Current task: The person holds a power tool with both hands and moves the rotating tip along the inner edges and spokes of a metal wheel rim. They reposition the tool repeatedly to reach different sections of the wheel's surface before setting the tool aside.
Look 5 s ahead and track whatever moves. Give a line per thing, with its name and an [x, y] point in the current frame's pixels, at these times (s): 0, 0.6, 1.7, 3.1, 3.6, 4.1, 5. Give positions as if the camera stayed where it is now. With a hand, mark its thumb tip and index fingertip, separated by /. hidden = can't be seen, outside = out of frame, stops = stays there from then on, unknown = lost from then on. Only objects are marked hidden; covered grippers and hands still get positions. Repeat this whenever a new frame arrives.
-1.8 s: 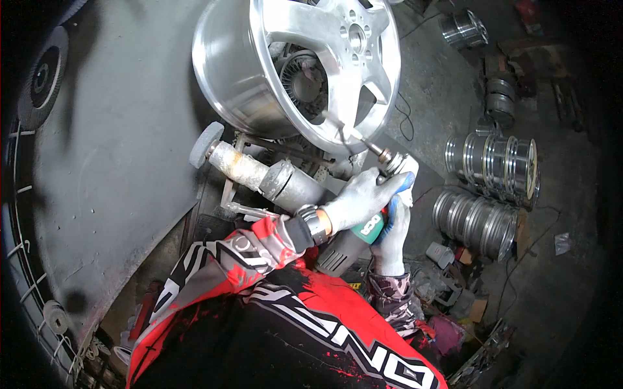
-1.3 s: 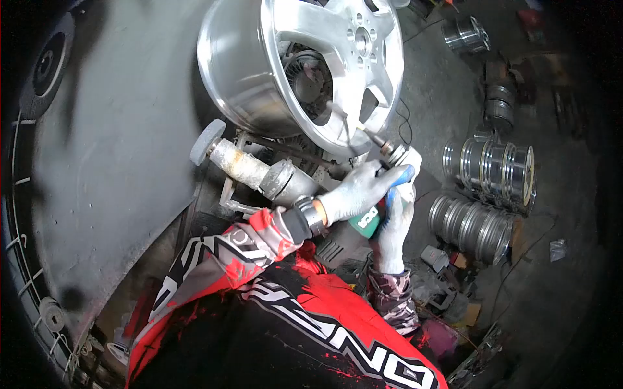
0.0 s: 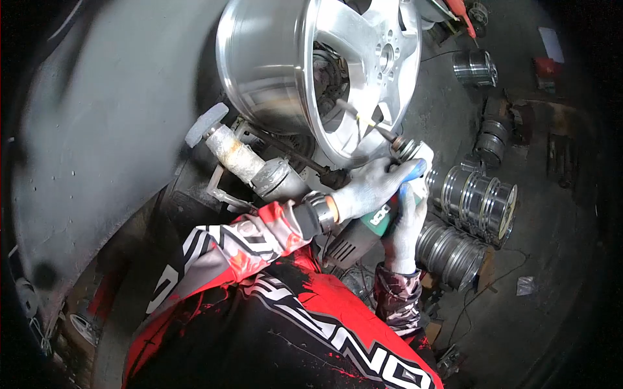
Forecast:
green and black angle grinder with sanding tip: [379, 213] [388, 202] [392, 206] [395, 208] [387, 217] stops
left hand: [410, 166]/[405, 167] [421, 151]/[423, 155] [418, 155]/[422, 153] [423, 160]/[427, 160] [416, 167]/[417, 163] [415, 166]/[415, 164] [417, 174]/[414, 172]
right hand: [406, 184]/[412, 169] [414, 171]/[415, 156] [409, 175]/[417, 156] [418, 177]/[418, 158] [409, 184]/[414, 165] unknown

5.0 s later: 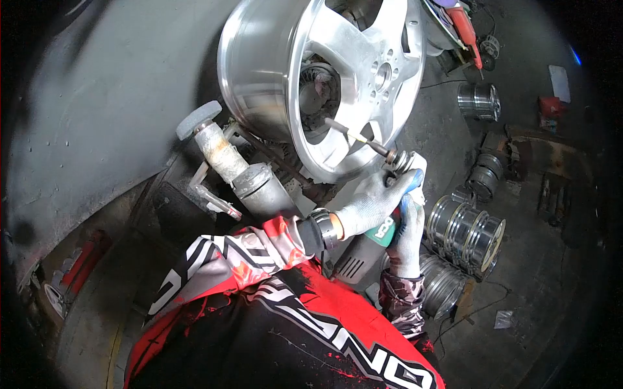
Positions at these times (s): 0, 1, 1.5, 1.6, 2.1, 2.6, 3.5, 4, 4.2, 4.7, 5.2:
green and black angle grinder with sanding tip: [384, 227] [381, 235] [377, 235] [381, 230] [378, 234] [371, 227] [371, 222] [370, 224] [375, 216] [368, 228] [372, 224]
left hand: [415, 174]/[409, 178] [410, 183]/[393, 197] [410, 182]/[394, 195] [417, 179]/[398, 191] [415, 183]/[393, 196] [405, 176]/[396, 178] [409, 170]/[407, 175] [403, 167]/[402, 169] [413, 160]/[414, 165] [397, 169]/[398, 170] [401, 163]/[402, 165]
right hand: [409, 194]/[404, 178] [404, 204]/[399, 189] [401, 203]/[399, 188] [407, 200]/[402, 186] [405, 204]/[399, 189] [391, 197]/[404, 180] [394, 189]/[407, 174] [395, 190]/[402, 174] [402, 182]/[409, 166] [387, 193]/[397, 176] [390, 188]/[402, 171]

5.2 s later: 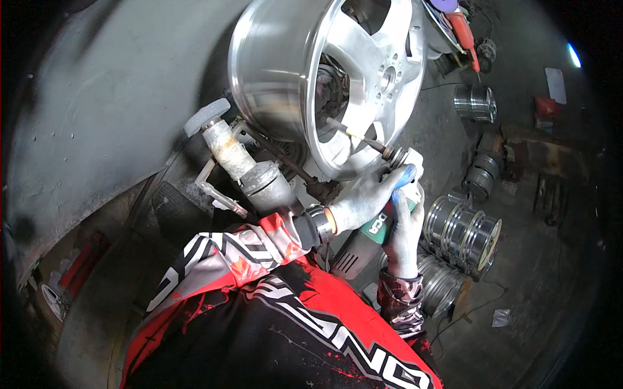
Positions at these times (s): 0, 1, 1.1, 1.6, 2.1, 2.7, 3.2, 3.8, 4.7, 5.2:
green and black angle grinder with sanding tip: [377, 224] [377, 225] [380, 220] [376, 222] [371, 227] [376, 221] [376, 240] [381, 241] [381, 230] [379, 241]
left hand: [407, 169]/[407, 170] [413, 175]/[408, 174] [416, 173]/[416, 176] [411, 173]/[411, 173] [403, 175]/[403, 173] [406, 167]/[410, 170] [404, 184]/[406, 187] [405, 189]/[401, 189] [416, 185]/[413, 184] [411, 197]/[407, 190]

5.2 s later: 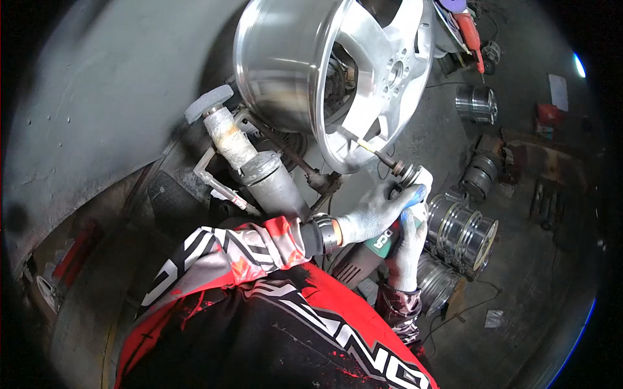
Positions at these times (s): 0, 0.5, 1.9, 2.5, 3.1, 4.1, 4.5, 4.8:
green and black angle grinder with sanding tip: [382, 238] [386, 231] [391, 224] [399, 215] [395, 232] [399, 221] [397, 233] [397, 226]
left hand: [416, 197]/[412, 189] [422, 185]/[416, 189] [428, 169]/[420, 178] [434, 169]/[430, 162] [423, 179]/[410, 182] [432, 170]/[422, 173] [428, 181]/[415, 181] [431, 186]/[418, 184]
right hand: [408, 208]/[411, 193] [407, 206]/[420, 188] [421, 190]/[419, 176] [427, 181]/[420, 170] [416, 198]/[420, 183] [427, 188]/[421, 177] [421, 199]/[417, 185] [421, 196]/[421, 183]

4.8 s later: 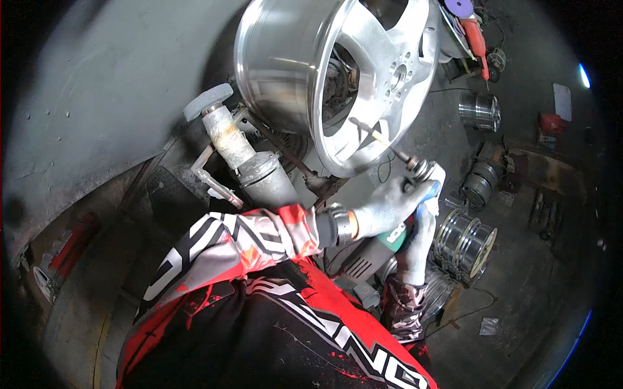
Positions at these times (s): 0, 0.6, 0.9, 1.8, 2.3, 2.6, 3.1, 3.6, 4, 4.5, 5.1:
green and black angle grinder with sanding tip: [394, 233] [399, 220] [382, 251] [393, 225] [397, 218] [391, 240] [395, 234] [403, 210] [405, 221] [380, 241] [350, 269]
left hand: [430, 195]/[417, 192] [439, 173]/[426, 188] [410, 206]/[413, 194] [434, 174]/[429, 178] [438, 168]/[432, 177] [419, 184]/[413, 183] [428, 181]/[419, 181] [434, 160]/[430, 164] [435, 167]/[432, 168] [414, 196]/[411, 196] [384, 237]/[383, 229]
right hand: [419, 205]/[420, 191] [429, 194]/[426, 180] [403, 220]/[417, 201] [416, 195]/[426, 180] [426, 189]/[427, 175] [411, 208]/[421, 189] [413, 201]/[421, 184] [430, 179]/[428, 164] [428, 186]/[430, 171] [401, 214]/[413, 197] [377, 248]/[393, 232]

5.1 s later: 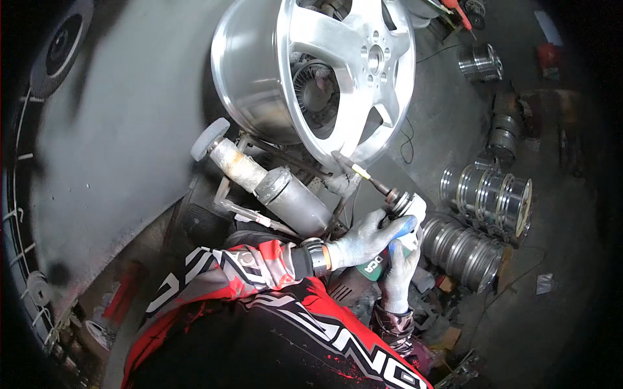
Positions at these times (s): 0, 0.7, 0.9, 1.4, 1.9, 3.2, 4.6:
green and black angle grinder with sanding tip: [372, 264] [352, 259] [350, 259] [358, 247] [360, 251] [376, 247] [379, 234]
left hand: [399, 224]/[399, 216] [386, 222]/[390, 217] [387, 221]/[386, 223] [383, 210]/[393, 200] [394, 208]/[387, 210] [412, 206]/[385, 204] [411, 177]/[409, 185]
right hand: [391, 238]/[410, 216] [372, 239]/[397, 218] [371, 238]/[393, 219] [380, 222]/[395, 204] [382, 226]/[398, 207] [402, 222]/[392, 205] [405, 199]/[418, 183]

